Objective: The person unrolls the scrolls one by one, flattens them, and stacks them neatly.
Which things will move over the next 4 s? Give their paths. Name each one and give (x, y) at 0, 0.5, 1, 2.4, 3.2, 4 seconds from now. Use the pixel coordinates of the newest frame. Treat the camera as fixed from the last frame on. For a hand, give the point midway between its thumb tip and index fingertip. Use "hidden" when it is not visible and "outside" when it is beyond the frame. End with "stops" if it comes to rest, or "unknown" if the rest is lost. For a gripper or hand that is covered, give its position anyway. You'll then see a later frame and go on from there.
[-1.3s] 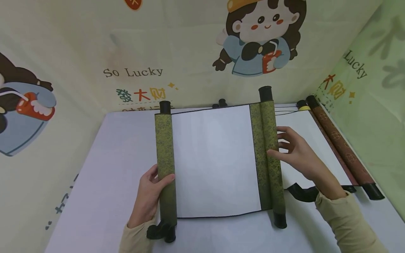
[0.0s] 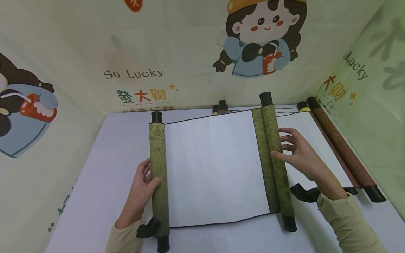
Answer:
green patterned scroll: (218, 169) (220, 171) (222, 173) (232, 166) (255, 158) (275, 150)
left hand: (154, 168) (159, 166) (156, 168) (156, 161) (180, 151) (204, 141)
right hand: (277, 140) (281, 142) (285, 143) (309, 141) (329, 128) (344, 117)

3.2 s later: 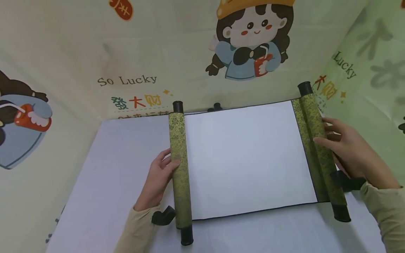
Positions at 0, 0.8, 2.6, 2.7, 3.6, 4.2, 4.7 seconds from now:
green patterned scroll: (249, 159) (269, 151) (276, 150) (276, 150) (272, 152) (275, 152) (277, 151)
left hand: (175, 155) (199, 144) (218, 139) (217, 139) (216, 140) (222, 138) (227, 137)
right hand: (320, 127) (334, 116) unknown

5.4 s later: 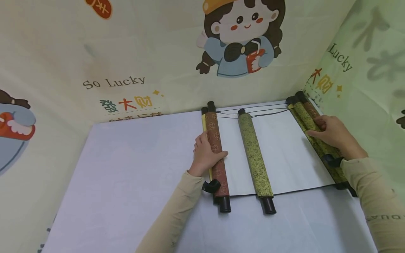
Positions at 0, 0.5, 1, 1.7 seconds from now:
left hand: (216, 141) (196, 142) (170, 149) (161, 142)
right hand: (315, 125) (321, 124) (313, 126) (281, 122)

